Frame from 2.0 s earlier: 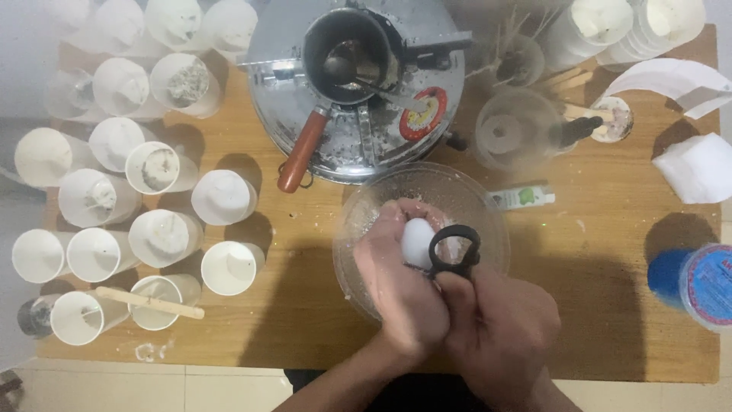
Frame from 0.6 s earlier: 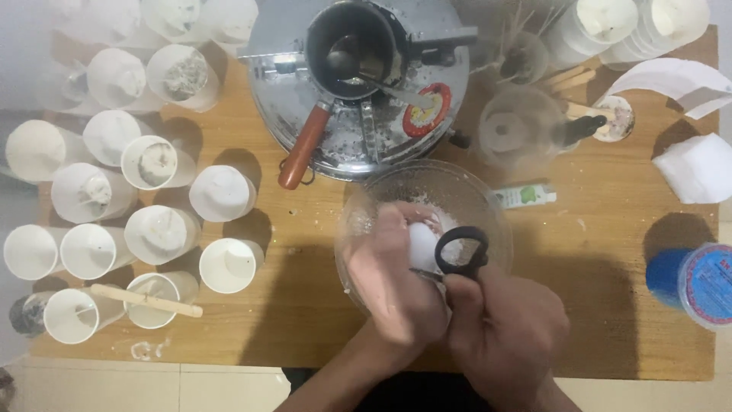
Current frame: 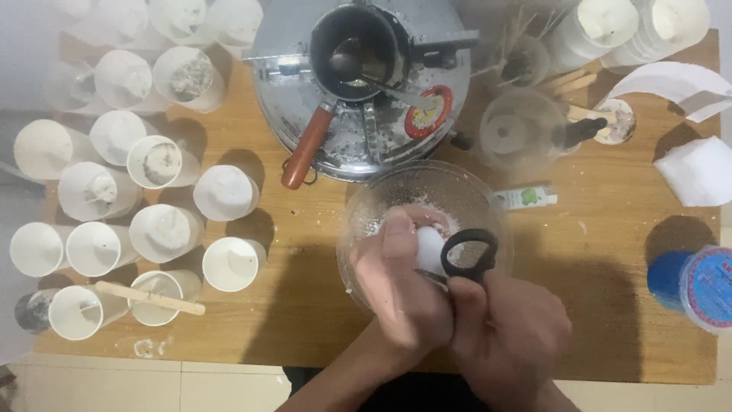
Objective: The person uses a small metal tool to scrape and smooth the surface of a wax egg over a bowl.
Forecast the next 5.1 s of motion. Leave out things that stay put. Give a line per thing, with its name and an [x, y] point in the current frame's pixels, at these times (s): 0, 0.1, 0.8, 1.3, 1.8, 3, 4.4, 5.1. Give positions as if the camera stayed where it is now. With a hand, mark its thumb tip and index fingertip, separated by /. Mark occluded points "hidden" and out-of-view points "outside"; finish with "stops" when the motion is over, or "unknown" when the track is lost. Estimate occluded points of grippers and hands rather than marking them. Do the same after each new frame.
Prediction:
white wax egg: [429, 248] [431, 248] [426, 243] [404, 251] [386, 236] [436, 247] [431, 255] [423, 260]
small black-handled scissors: [467, 272] [472, 261] [460, 262] [501, 226] [511, 224] [498, 240] [473, 262] [462, 274]
left hand: [400, 226]/[450, 232] [399, 223]/[450, 232] [403, 220]/[445, 232] [393, 213]/[426, 235] [388, 215]/[402, 239] [438, 216]/[458, 242] [409, 204]/[453, 236] [400, 215]/[429, 254]
right hand: [464, 278]/[479, 320] [469, 270]/[475, 293] [460, 270]/[471, 303] [506, 231]/[479, 293] [521, 237]/[505, 297] [510, 247]/[524, 295] [479, 271]/[499, 305] [467, 287]/[487, 306]

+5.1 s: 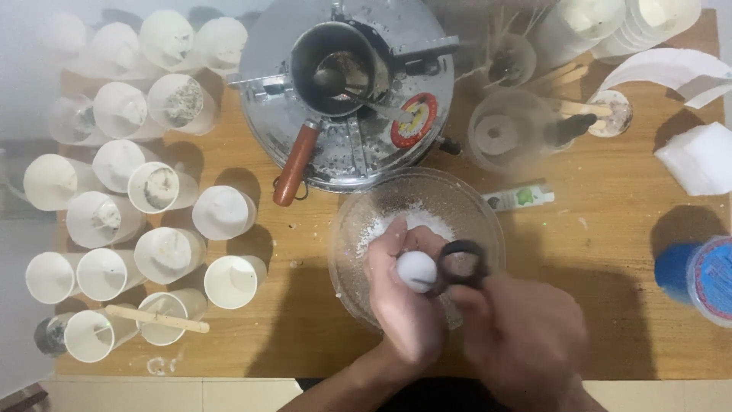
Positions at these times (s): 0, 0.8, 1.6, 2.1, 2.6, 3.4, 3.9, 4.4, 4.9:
white wax egg: [416, 270] [403, 265] hidden hidden [409, 242] stops
small black-handled scissors: [460, 280] [461, 277] [535, 235] [529, 240] [522, 250] [461, 291] [474, 268] [467, 279] [459, 284]
left hand: [393, 226]/[423, 264] [387, 229]/[423, 268] [450, 280]/[424, 262] [445, 266]/[450, 228] [432, 312]/[458, 234] [392, 268]/[412, 215] [400, 269]/[436, 231] [446, 252]/[398, 217] [418, 330]/[386, 262]
right hand: [464, 294]/[487, 312] [466, 293]/[480, 306] [542, 248]/[557, 289] [536, 254]/[553, 290] [524, 276]/[537, 294] [466, 313]/[471, 318] [473, 290]/[478, 302] [470, 302]/[484, 307] [465, 307]/[477, 311]

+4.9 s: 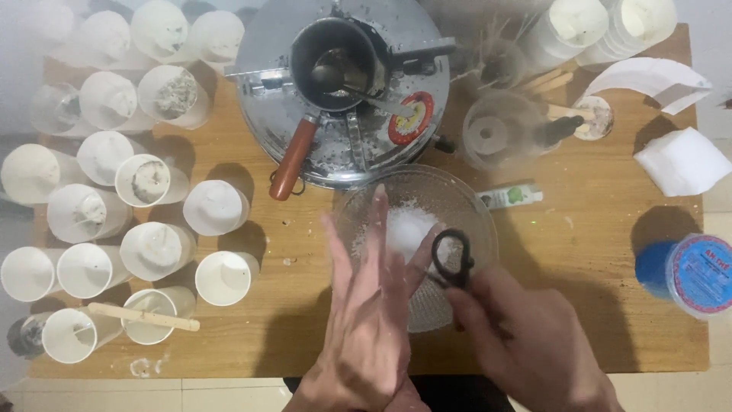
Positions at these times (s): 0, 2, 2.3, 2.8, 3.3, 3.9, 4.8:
small black-handled scissors: [452, 278] [498, 248] [470, 253] [500, 240] [459, 279] [458, 277] [462, 258]
left hand: [418, 315]/[390, 245] [361, 260]/[395, 209] [399, 378]/[410, 266] [345, 348]/[369, 220] [290, 233]/[408, 166] [299, 222]/[415, 156] [428, 208]/[457, 196]
right hand: [458, 300]/[469, 304] [492, 264]/[490, 298] [468, 273]/[478, 291] [493, 259]/[496, 281] [459, 297]/[463, 280] [458, 290]/[481, 299] [460, 278]/[480, 284]

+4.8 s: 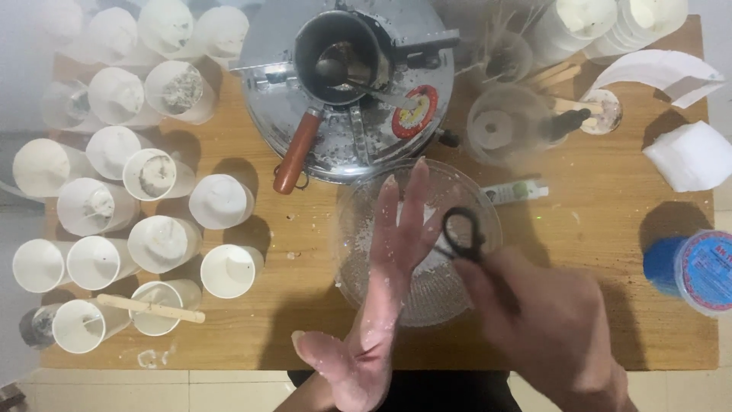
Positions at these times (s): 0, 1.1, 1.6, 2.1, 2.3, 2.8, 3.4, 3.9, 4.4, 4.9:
small black-handled scissors: [464, 252] [475, 224] [449, 254] [427, 264] [450, 239] [477, 215] [467, 239] [467, 236] [494, 234] [503, 230]
left hand: [431, 203]/[460, 189] [367, 205]/[434, 208] [403, 285]/[419, 222] [386, 255]/[415, 201] [440, 350]/[437, 277] outside/[492, 325] [213, 355]/[295, 195] [205, 302]/[300, 166] [221, 255]/[326, 159] [218, 257]/[326, 160]
right hand: [462, 272]/[483, 278] [470, 249]/[490, 254] [448, 277]/[462, 273] [431, 284]/[458, 287] [447, 265]/[465, 263] [477, 241]/[496, 257] [468, 267]/[478, 261] [459, 260]/[473, 267] [489, 258]/[506, 256] [502, 255]/[509, 255]

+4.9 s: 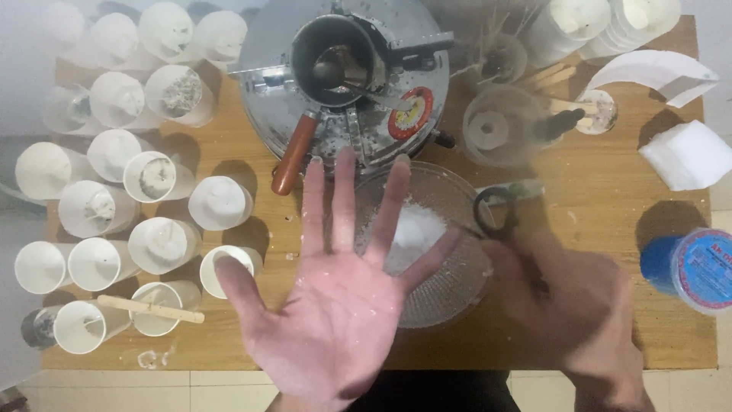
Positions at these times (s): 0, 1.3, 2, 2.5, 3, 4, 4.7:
small black-handled scissors: [499, 232] [472, 260] [479, 248] [513, 218] [509, 230] [454, 292] [513, 257]
left hand: [215, 262]/[321, 165] [272, 238]/[385, 175] [230, 265]/[349, 170] [234, 260]/[354, 173] [232, 262]/[341, 180] [227, 289]/[347, 183] [226, 340]/[351, 199]
right hand: [497, 258]/[505, 258] [472, 282]/[471, 263] [534, 247]/[536, 268] [508, 236]/[527, 266] [498, 253]/[517, 272] [446, 332]/[469, 300] [489, 282]/[532, 290]

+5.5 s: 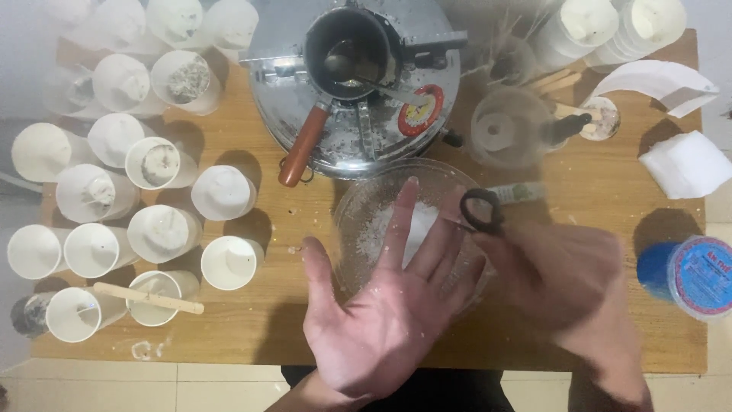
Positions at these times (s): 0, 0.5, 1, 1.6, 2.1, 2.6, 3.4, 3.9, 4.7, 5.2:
small black-handled scissors: [485, 227] [468, 262] [465, 259] [429, 282] [453, 268] [458, 264] [450, 279] [452, 272] [495, 217] [457, 258]
left hand: [303, 241]/[412, 182] [302, 254]/[409, 188] [289, 257]/[400, 190] [324, 275]/[435, 217] [326, 313]/[442, 228] [434, 274]/[425, 204] [460, 373]/[440, 207] [358, 370]/[427, 304] [388, 347]/[410, 215] [416, 350]/[404, 223]
right hand: [488, 246]/[506, 262] [476, 268]/[492, 284] [471, 269]/[500, 286] [433, 296]/[458, 303] [451, 281]/[471, 288] [460, 278]/[481, 292] [457, 293]/[462, 290] [455, 284]/[477, 285] [483, 238]/[512, 264] [464, 278]/[485, 277]

